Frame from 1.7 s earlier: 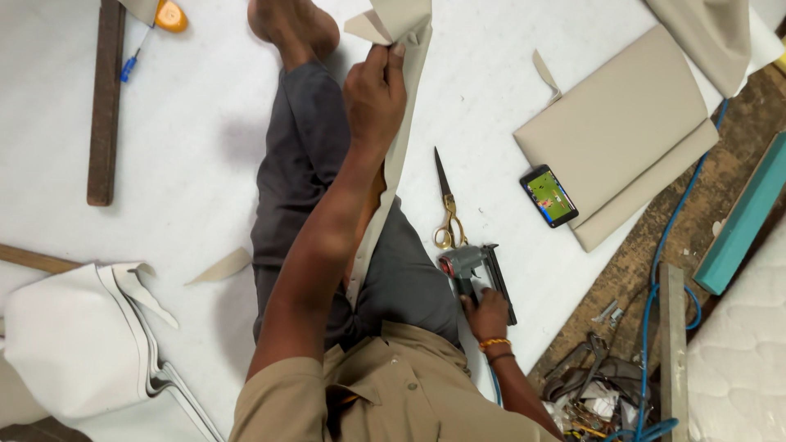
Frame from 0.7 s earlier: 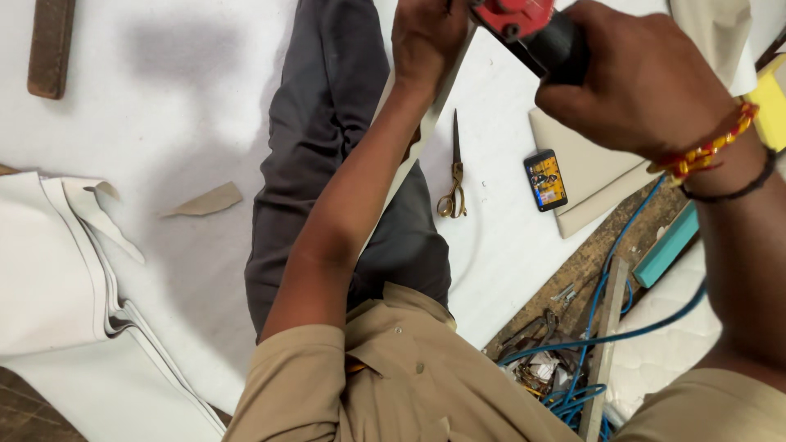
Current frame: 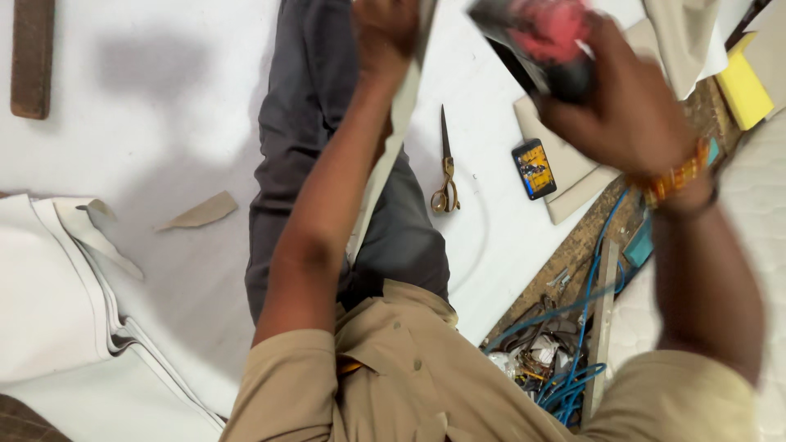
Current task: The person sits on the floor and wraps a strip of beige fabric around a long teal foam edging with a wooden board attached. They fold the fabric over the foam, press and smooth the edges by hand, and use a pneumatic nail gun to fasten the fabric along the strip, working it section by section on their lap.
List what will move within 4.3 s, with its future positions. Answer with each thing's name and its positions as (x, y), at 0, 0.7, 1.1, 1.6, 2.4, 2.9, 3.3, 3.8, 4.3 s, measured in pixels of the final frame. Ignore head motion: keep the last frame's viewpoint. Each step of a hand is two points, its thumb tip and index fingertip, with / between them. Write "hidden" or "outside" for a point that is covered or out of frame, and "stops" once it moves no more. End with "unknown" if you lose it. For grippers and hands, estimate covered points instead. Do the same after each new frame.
beige fabric-wrapped foam and board strip: (405, 104) (343, 89) (323, 70) (272, 38) (280, 81) (262, 102) (274, 106) (391, 81) (386, 84)
grey and red pneumatic nail gun: (540, 43) (457, 251) (495, 247) stops
left hand: outside (326, 38)/(323, 74) (309, 55)/(304, 67) (255, 50)/(248, 68) (204, 52)/(237, 74) (173, 69)/(216, 79) (170, 66)/(211, 90) (381, 44)/(388, 51) (371, 29)/(371, 64)
right hand: (550, 109)/(572, 41) (436, 270)/(450, 259) (358, 78)/(349, 65) (309, 12)/(272, 9) (294, 49)/(260, 53) (257, 62)/(245, 70) (277, 60)/(259, 75) (422, 37)/(369, 29) (392, 88)/(399, 41)

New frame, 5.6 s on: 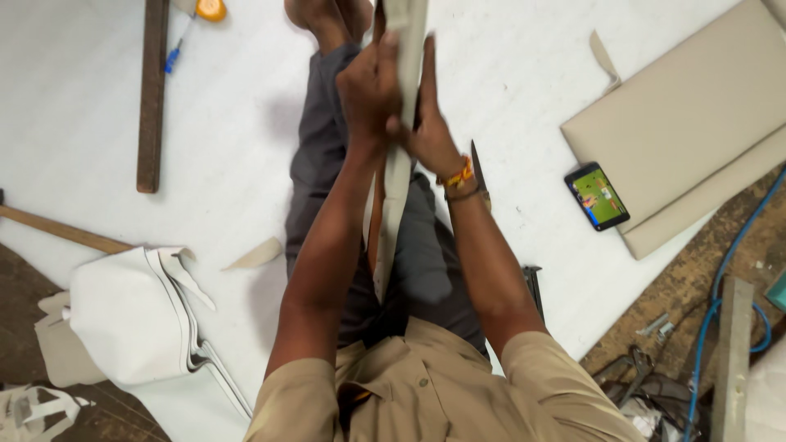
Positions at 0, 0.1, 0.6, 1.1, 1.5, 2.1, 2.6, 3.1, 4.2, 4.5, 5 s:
beige fabric-wrapped foam and board strip: (402, 129) (384, 128) (415, 149) (416, 148) (427, 143) (437, 147) (393, 135) (362, 117) (336, 102) (338, 97) (403, 109)
grey and red pneumatic nail gun: (532, 289) (532, 289) (512, 295) (548, 266) (430, 113) (357, 113) (582, 224) (526, 273) (531, 283) stops
left hand: (386, 39)/(390, 77) (363, 37)/(369, 80) (424, 46)/(413, 80) (420, 44)/(412, 73) (435, 38)/(430, 58) (451, 51)/(443, 55) (379, 27)/(381, 55) (323, 35)/(346, 62) (297, 55)/(330, 65) (299, 48)/(332, 59) (392, 52)/(395, 80)
right hand: (388, 127)/(435, 43) (400, 162)/(432, 96) (490, 320)/(513, 312) (551, 296)/(561, 272) (502, 172)/(502, 124) (434, 150)/(461, 109) (569, 259)/(595, 238) (504, 292)/(524, 285) (307, 103)/(314, 32) (306, 102)/(302, 42) (379, 148)/(433, 88)

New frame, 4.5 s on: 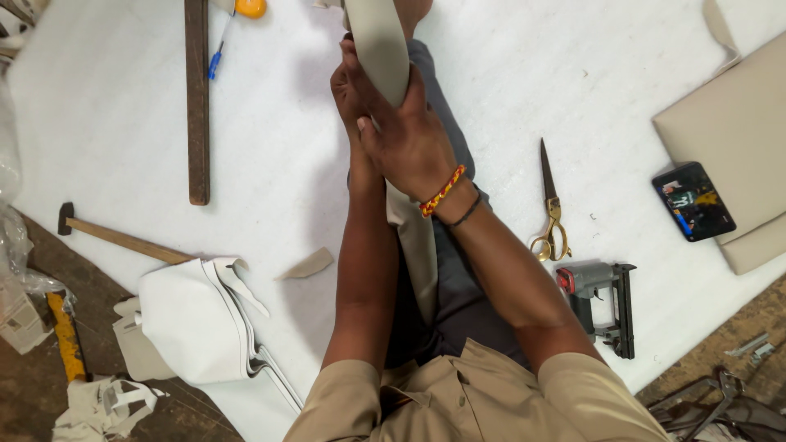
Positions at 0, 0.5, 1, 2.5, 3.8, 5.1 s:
beige fabric-wrapped foam and board strip: (393, 110) (476, 136) (557, 151) (595, 190) (576, 190) (409, 152)
grey and red pneumatic nail gun: (596, 297) (596, 297) (596, 297) (758, 301) (704, 188) (610, 323)
left hand: (349, 55)/(384, 62) (470, 78)/(466, 100) (604, 68)/(590, 42) (701, 97)/(670, 80) (687, 84)/(661, 65) (389, 182)/(395, 200)
right hand: (360, 121)/(358, 59) (446, 181)/(513, 107) (541, 178)/(617, 113) (724, 331)/(758, 306) (720, 251)/(757, 197) (498, 240)/(501, 221)

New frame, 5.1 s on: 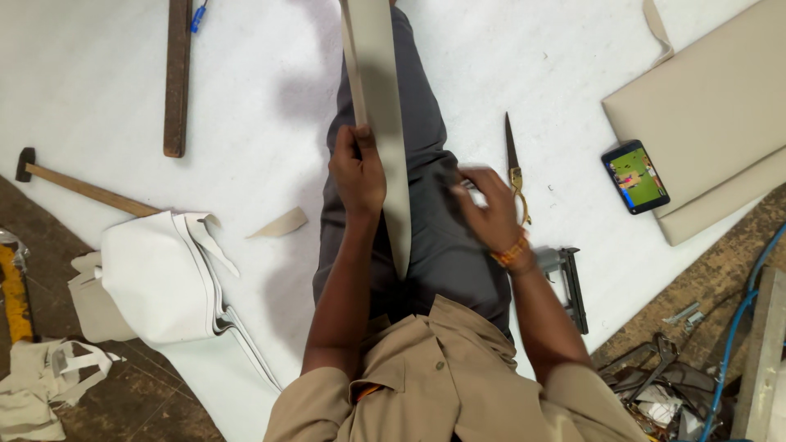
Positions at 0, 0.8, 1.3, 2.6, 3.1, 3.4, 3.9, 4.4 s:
beige fabric-wrapped foam and board strip: (382, 98) (309, 106) (313, 81) (394, 97) (408, 82) (404, 85) (401, 84) (397, 109)
left hand: (362, 123)/(368, 146) (293, 138)/(307, 151) (306, 139)/(316, 153) (370, 107)/(384, 129) (380, 97)/(398, 98) (377, 95)/(398, 109) (378, 81)/(387, 119) (386, 68)/(384, 105)
right hand: (458, 191)/(462, 174) (336, 92)/(302, 117) (357, 93)/(319, 117) (416, 77)/(368, 94) (400, 119)/(427, 73) (380, 136)/(431, 75) (389, 127)/(414, 77) (379, 150)/(417, 83)

